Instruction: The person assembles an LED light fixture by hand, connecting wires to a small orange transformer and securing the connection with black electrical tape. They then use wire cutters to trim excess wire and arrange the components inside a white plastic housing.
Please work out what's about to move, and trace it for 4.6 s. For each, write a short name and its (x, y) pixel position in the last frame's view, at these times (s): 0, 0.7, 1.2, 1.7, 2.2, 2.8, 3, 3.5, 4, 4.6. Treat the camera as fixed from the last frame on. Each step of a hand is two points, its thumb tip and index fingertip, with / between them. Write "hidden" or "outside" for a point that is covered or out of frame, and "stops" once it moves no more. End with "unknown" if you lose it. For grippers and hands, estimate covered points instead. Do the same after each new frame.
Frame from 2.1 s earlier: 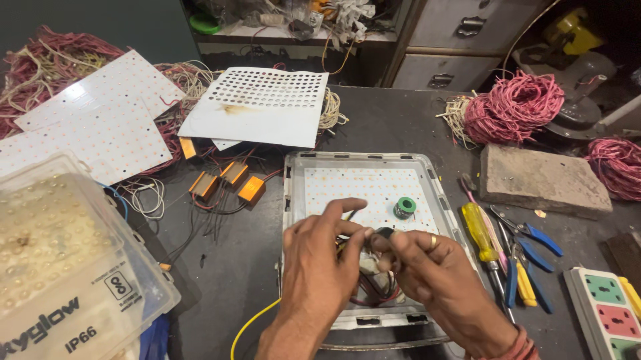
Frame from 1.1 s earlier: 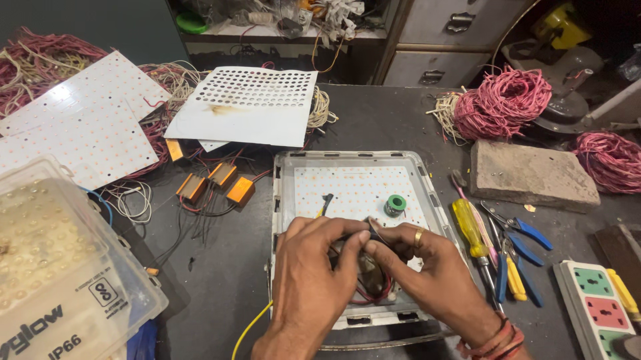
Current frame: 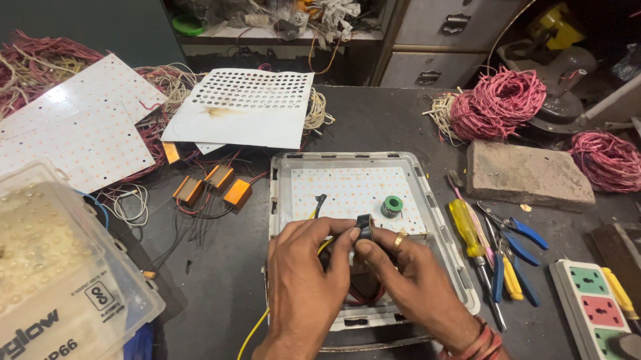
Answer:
black electrical tape roll: (365, 228) (345, 245) (360, 243) hidden hidden hidden (482, 226) stops
yellow wire: (259, 322) (259, 323) (314, 324) (274, 315) (267, 304) (312, 250) (323, 247) (324, 251) (320, 251) (319, 271)
left hand: (352, 235)/(347, 233) (339, 227)/(335, 230) (347, 232)/(344, 230) (357, 236)/(355, 232) (358, 219)/(354, 211) (350, 235)/(355, 226) (353, 231)/(351, 210) (353, 228)/(353, 210) (343, 229)/(336, 214) (336, 218)/(324, 211)
right hand: (364, 250)/(351, 238) (350, 266)/(340, 264) (357, 252)/(361, 250) (363, 249)/(365, 256) (421, 226)/(410, 224) (444, 199)/(447, 194) (368, 252)/(359, 224) (366, 247)/(363, 239) (371, 239)/(364, 209) (375, 235)/(364, 226)

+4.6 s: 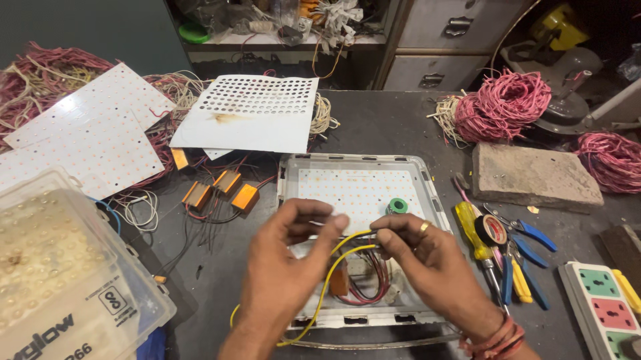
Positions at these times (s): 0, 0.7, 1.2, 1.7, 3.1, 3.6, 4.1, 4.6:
yellow wire: (329, 275) (312, 246) (343, 208) (344, 242) (341, 238) (335, 238) (348, 250) (365, 247)
small orange transformers with leads: (340, 280) (341, 270) (344, 257) hidden (351, 248) (348, 250) hidden hidden
left hand: (345, 222)/(333, 215) (328, 252)/(316, 255) (334, 214)/(348, 230) (349, 219)/(353, 213) (359, 254)/(347, 261) (354, 249)/(335, 259) (360, 256)/(354, 263) (376, 247)/(372, 261)
right hand: (384, 239)/(373, 230) (390, 233)/(389, 213) (312, 338)/(313, 306) (330, 293)/(324, 296) (334, 294)/(327, 293) (331, 304)/(340, 311) (380, 273)/(374, 280) (535, 245)/(541, 222)

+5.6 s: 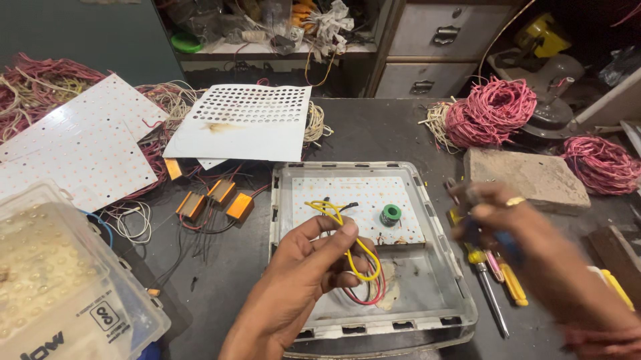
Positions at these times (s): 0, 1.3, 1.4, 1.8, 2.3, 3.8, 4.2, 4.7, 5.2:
yellow wire: (347, 238) (324, 227) (323, 227) (323, 229) (328, 228) (321, 221) stops
dark blue-handled wire cutters: (491, 232) (361, 266) (361, 266) (358, 274) (363, 276) (369, 281) (361, 275) (365, 278) (369, 282)
left hand: (348, 228)/(355, 232) (327, 218)/(329, 219) (326, 218)/(329, 221) (329, 220)/(327, 220) (334, 220)/(331, 220) (335, 216)/(323, 211) (336, 215)/(319, 212) (336, 217)/(319, 213) (331, 215)/(317, 212)
right hand: (484, 209)/(464, 201) (366, 275)/(357, 277) (367, 276)/(356, 278) (371, 253)/(363, 293) (378, 253)/(366, 284) (343, 280)/(352, 272) (347, 276)/(354, 267) (363, 276)/(356, 249) (348, 279)/(346, 268)

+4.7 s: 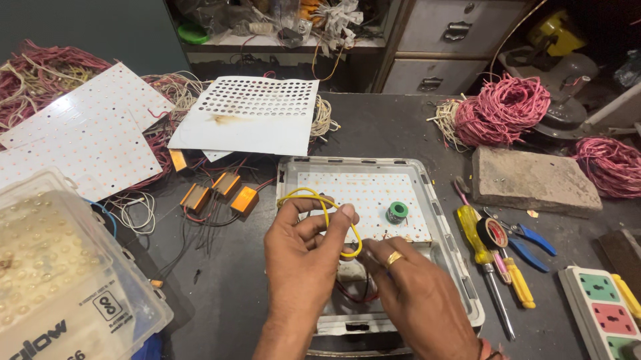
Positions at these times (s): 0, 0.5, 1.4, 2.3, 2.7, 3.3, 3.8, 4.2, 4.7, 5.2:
yellow wire: (330, 216) (328, 216) (331, 215) (330, 216) (331, 216) (335, 217) (335, 214) (331, 215) (338, 219) (347, 220)
dark blue-handled wire cutters: (375, 276) (380, 279) (385, 275) (383, 278) (383, 278) (381, 280) (387, 276) (384, 269) (411, 288) (566, 221)
left hand: (349, 212)/(330, 207) (343, 209)/(329, 206) (350, 207)/(332, 202) (350, 207)/(333, 200) (351, 207)/(334, 202) (357, 212)/(337, 207) (355, 210)/(335, 204) (353, 208)/(332, 203) (362, 211)/(343, 205) (373, 219)/(354, 214)
right hand: (374, 273)/(367, 245) (359, 276)/(356, 264) (364, 271)/(365, 256) (361, 272)/(365, 261) (360, 272)/(365, 262) (362, 275)/(366, 268) (355, 280)/(361, 292) (360, 282)/(368, 259) (395, 302)/(392, 291) (545, 217)/(562, 217)

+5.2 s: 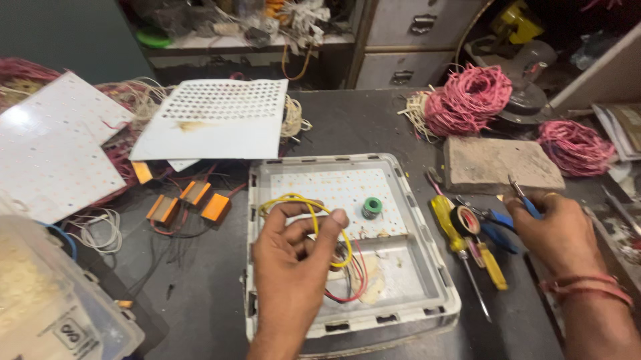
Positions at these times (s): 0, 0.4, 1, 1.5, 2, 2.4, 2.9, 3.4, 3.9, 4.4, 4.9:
yellow wire: (316, 222) (315, 223) (307, 220) (291, 217) (273, 209) (280, 215) (283, 216) (285, 219) (287, 218) (261, 249) (338, 289)
small orange transformers with leads: (335, 270) (335, 270) (327, 267) (311, 267) (294, 267) (299, 271) (302, 277) (305, 282) (299, 282) (293, 281) (286, 281)
dark blue-handled wire cutters: (528, 205) (524, 209) (518, 218) (510, 228) stops
bright blue-handled wire stripper: (496, 226) (501, 223) (500, 219) (420, 206) (320, 270) (325, 277) (326, 276) (338, 272) (399, 226) (461, 219) (452, 236)
left hand: (341, 219)/(322, 215) (337, 216)/(320, 212) (331, 215)/(316, 214) (309, 209)/(301, 206) (291, 202)/(283, 202) (297, 204)/(286, 206) (303, 205)/(288, 207) (305, 206)/(291, 208) (310, 208)/(318, 207) (277, 227)/(267, 269) (346, 317)/outside
right hand: (509, 203)/(525, 201) (490, 231)/(500, 215) (488, 229)/(499, 211) (447, 175)/(413, 178) (320, 278)/(311, 240) (319, 278)/(324, 240) (328, 290)/(332, 247) (330, 277)/(338, 264) (441, 196)/(385, 209) (434, 207)/(451, 212) (333, 266)/(335, 260)

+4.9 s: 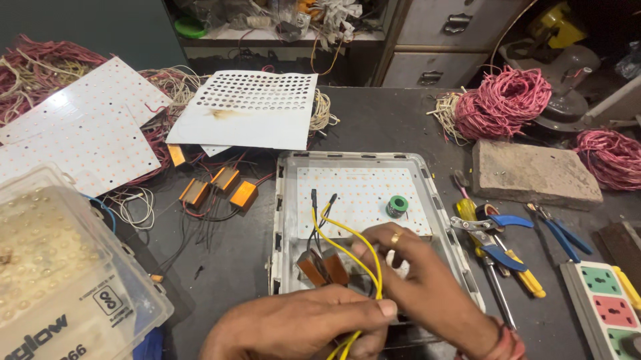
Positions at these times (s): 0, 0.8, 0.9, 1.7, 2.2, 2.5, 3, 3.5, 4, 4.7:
yellow wire: (375, 280) (294, 267) (295, 269) (254, 241) (252, 245) (246, 251) (247, 251) (247, 260) (255, 263) (265, 273)
small orange transformers with leads: (324, 268) (385, 280) (389, 278) (376, 271) (376, 275) (373, 275) (365, 272) (357, 284) (355, 284) (361, 282)
left hand: (383, 308)/(351, 352) (312, 263)/(335, 307) (306, 266)/(329, 303) (281, 242)/(280, 276) (284, 244)/(276, 282) (276, 257)/(264, 294) (278, 256)/(269, 295) (281, 258)/(270, 299) (286, 259)/(285, 302) (295, 285)/(292, 291)
right hand: (364, 259)/(365, 254) (387, 298)/(369, 255) (393, 299)/(368, 252) (384, 289)/(368, 257) (381, 293)/(367, 253) (381, 288)/(366, 259) (367, 292)/(362, 262) (367, 306)/(347, 274) (363, 302)/(348, 276) (373, 297)/(358, 265)

